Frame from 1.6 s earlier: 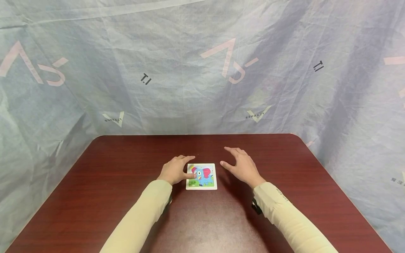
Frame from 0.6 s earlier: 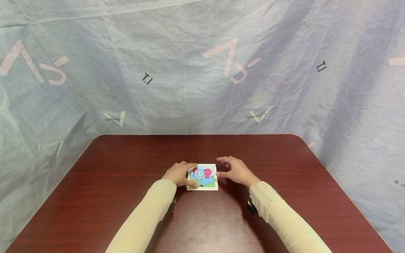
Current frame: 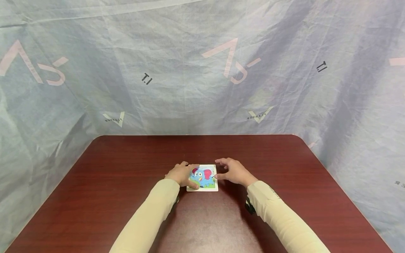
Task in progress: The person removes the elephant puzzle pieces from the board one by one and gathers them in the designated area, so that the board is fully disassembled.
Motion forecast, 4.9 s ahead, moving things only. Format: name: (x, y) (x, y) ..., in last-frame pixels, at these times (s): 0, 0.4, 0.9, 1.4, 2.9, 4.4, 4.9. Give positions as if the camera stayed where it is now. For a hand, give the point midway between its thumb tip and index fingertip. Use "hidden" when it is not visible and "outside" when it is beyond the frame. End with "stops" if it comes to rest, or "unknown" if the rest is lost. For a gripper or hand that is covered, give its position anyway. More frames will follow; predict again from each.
white and pink corner puzzle piece: (210, 171) (210, 171) (210, 171) (210, 171) (210, 170) (224, 167) (225, 167)
right hand: (218, 169) (216, 170) (214, 170) (213, 172) (213, 171) (227, 167) (229, 168)

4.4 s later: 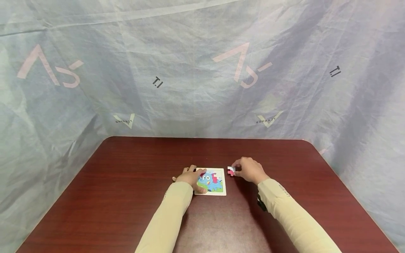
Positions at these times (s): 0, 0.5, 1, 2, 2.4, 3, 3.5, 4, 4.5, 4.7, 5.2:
right hand: (236, 171) (237, 172) (237, 170) (224, 180) (221, 181) (222, 182) (222, 182) (222, 181) (225, 179) stops

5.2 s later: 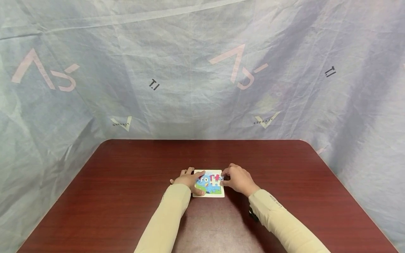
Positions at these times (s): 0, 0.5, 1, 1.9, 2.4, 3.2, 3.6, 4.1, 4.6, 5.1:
pink and blue edge puzzle piece: (219, 179) (220, 178) (219, 178) (219, 178) (220, 177) (223, 174) (230, 172) (236, 170) (241, 171) (244, 172)
right hand: (223, 181) (223, 182) (223, 181) (223, 181) (223, 181) (226, 177) (235, 173) (240, 172) (246, 172) (248, 173)

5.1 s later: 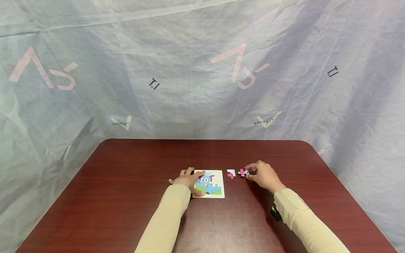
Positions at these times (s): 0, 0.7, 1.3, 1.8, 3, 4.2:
right hand: (248, 173) (247, 174) (242, 174) (224, 184) (219, 190) (219, 191)

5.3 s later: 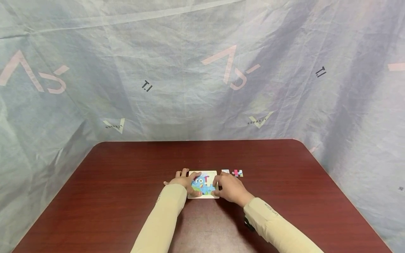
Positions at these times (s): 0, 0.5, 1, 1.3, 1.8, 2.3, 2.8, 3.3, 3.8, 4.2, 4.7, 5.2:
blue and green corner puzzle piece: (211, 190) (213, 188) (214, 188) (215, 188) (214, 187) (216, 187) (222, 181) (230, 178) (240, 176) (247, 175) (251, 173) (251, 173)
right hand: (216, 191) (218, 191) (217, 189) (217, 190) (218, 189) (219, 188) (225, 183) (233, 180) (243, 177) (250, 177) (254, 175) (254, 175)

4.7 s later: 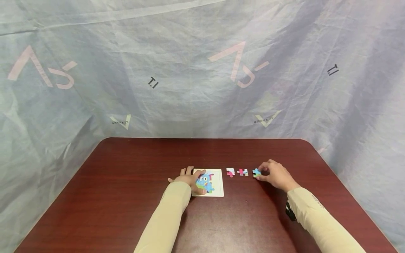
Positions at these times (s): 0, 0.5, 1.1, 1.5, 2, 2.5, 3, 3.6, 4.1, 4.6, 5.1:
right hand: (260, 175) (260, 175) (257, 175) (247, 178) (232, 177) (222, 177) (216, 177) (213, 177) (213, 178) (214, 177) (216, 175)

